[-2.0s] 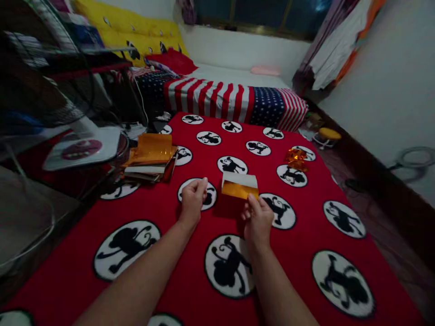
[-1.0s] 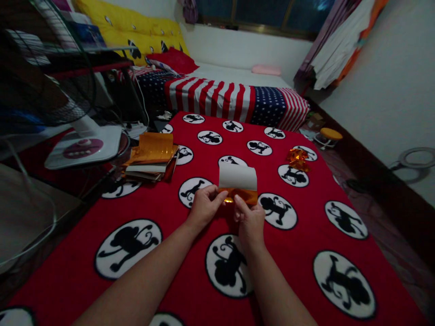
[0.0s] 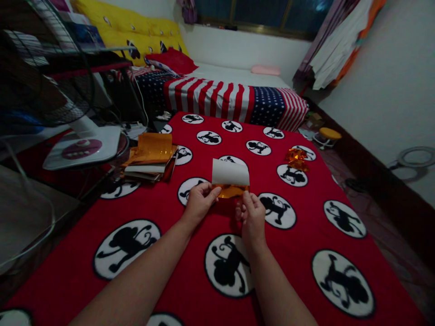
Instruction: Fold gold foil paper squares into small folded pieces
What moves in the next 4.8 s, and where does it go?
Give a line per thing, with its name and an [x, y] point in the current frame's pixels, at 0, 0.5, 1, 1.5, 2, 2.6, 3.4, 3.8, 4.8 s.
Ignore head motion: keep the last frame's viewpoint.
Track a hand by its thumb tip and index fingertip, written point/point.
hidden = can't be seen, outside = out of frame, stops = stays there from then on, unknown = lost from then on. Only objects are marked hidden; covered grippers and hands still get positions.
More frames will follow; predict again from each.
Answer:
gold foil paper square: [231, 178] [223, 187] [244, 188] [230, 183] [229, 201] [229, 206] [226, 199] [226, 200] [226, 203]
left hand: [221, 188]/[216, 195] [234, 197]/[231, 206] [213, 182]/[215, 179] [219, 186]/[219, 191] [219, 184]/[220, 184] [216, 187]/[218, 178] [221, 196]/[222, 190] [221, 194]/[222, 192] [223, 197]/[224, 194]
right hand: [247, 192]/[244, 199] [232, 196]/[232, 205] [254, 192]/[257, 201] [254, 192]/[256, 193] [250, 191]/[249, 196] [247, 194]/[251, 186] [237, 199]/[240, 192] [240, 197]/[240, 193] [236, 200]/[234, 196]

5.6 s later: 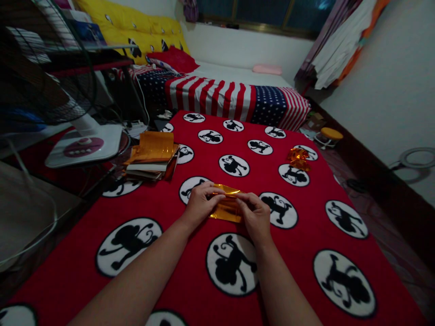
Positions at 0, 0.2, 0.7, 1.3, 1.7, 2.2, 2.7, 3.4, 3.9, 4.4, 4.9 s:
left hand: [224, 195]/[226, 195] [225, 196]/[225, 189] [226, 199]/[226, 187] [226, 197]/[228, 196] [226, 196]/[228, 195] [226, 194]/[226, 194] [222, 191]/[222, 191] stops
right hand: [238, 200]/[234, 197] [240, 199]/[235, 196] [242, 199]/[238, 197] [238, 200]/[236, 198] [243, 196]/[243, 197] [246, 196]/[246, 194] [247, 196]/[256, 192] [248, 195]/[257, 192] [247, 196]/[251, 191] [248, 196]/[250, 193] [249, 195]/[250, 195]

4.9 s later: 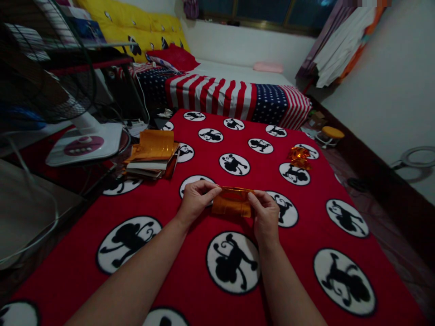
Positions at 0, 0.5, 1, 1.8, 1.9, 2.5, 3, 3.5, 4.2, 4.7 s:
gold foil paper square: [232, 202] [232, 201] [233, 205] [232, 203] [232, 202] [230, 203] [228, 206] stops
left hand: [221, 189]/[219, 190] [221, 189]/[219, 190] [222, 191]/[220, 191] [223, 190]/[220, 191] [223, 191]/[219, 191] [222, 190]/[218, 183] [224, 192]/[225, 191] [224, 193]/[227, 194] [230, 197]/[228, 194] [228, 196]/[226, 198]
right hand: [250, 194]/[251, 194] [249, 194]/[251, 187] [248, 195]/[250, 191] [248, 195]/[250, 194] [248, 195]/[251, 193] [248, 195]/[250, 194] [246, 196]/[247, 195] [244, 196]/[245, 196] stops

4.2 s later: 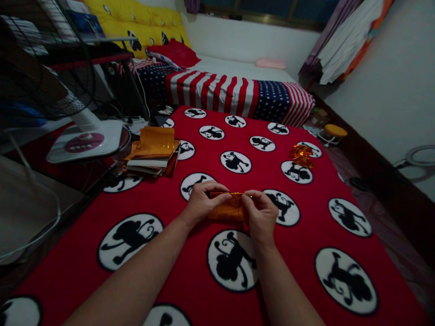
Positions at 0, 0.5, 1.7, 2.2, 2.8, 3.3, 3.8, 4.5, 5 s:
right hand: [244, 195]/[245, 195] [243, 195]/[244, 195] [237, 198]/[238, 202] [241, 196]/[241, 200] [237, 198]/[236, 202] [238, 199]/[247, 192] [246, 196]/[248, 197] [244, 195]/[243, 193] [244, 197]/[244, 202]

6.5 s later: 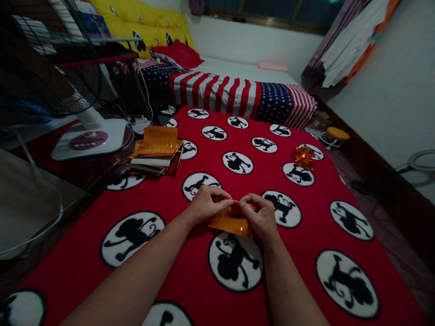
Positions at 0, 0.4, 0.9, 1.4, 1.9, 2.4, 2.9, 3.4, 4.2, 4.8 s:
left hand: [233, 202]/[233, 202] [233, 200]/[233, 202] [235, 204]/[235, 206] [231, 200]/[231, 202] [229, 198]/[229, 200] [230, 203]/[232, 203] [227, 204]/[231, 205] [218, 195]/[221, 197] [231, 205]/[231, 206] [226, 189]/[225, 186]
right hand: [241, 202]/[241, 208] [240, 202]/[241, 206] [237, 204]/[239, 209] [246, 203]/[245, 207] [250, 196]/[249, 192] [238, 203]/[237, 206] [237, 205]/[237, 209] [246, 204]/[245, 207] [237, 205]/[237, 209] [246, 201]/[246, 204]

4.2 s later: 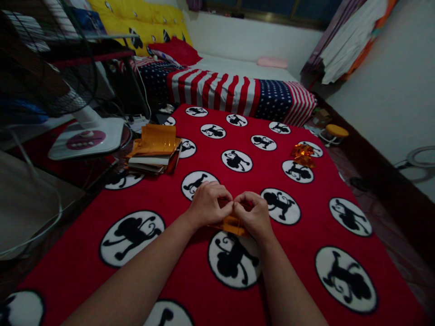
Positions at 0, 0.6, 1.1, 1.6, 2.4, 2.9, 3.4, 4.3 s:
gold foil paper square: [230, 223] [234, 211] [228, 207] [230, 212] [229, 208] [230, 200] [226, 198] [230, 208]
left hand: [230, 203]/[230, 204] [225, 187]/[224, 184] [224, 189]/[223, 192] [231, 196]/[230, 198] [224, 191]/[224, 198] [224, 189]/[223, 187] [223, 187]/[222, 184] [223, 189]/[228, 181]
right hand: [236, 203]/[236, 207] [246, 199]/[245, 202] [246, 198]/[246, 202] [236, 197]/[236, 198] [246, 194]/[245, 198] [251, 190]/[245, 186] [244, 196]/[245, 181] [247, 191]/[247, 199]

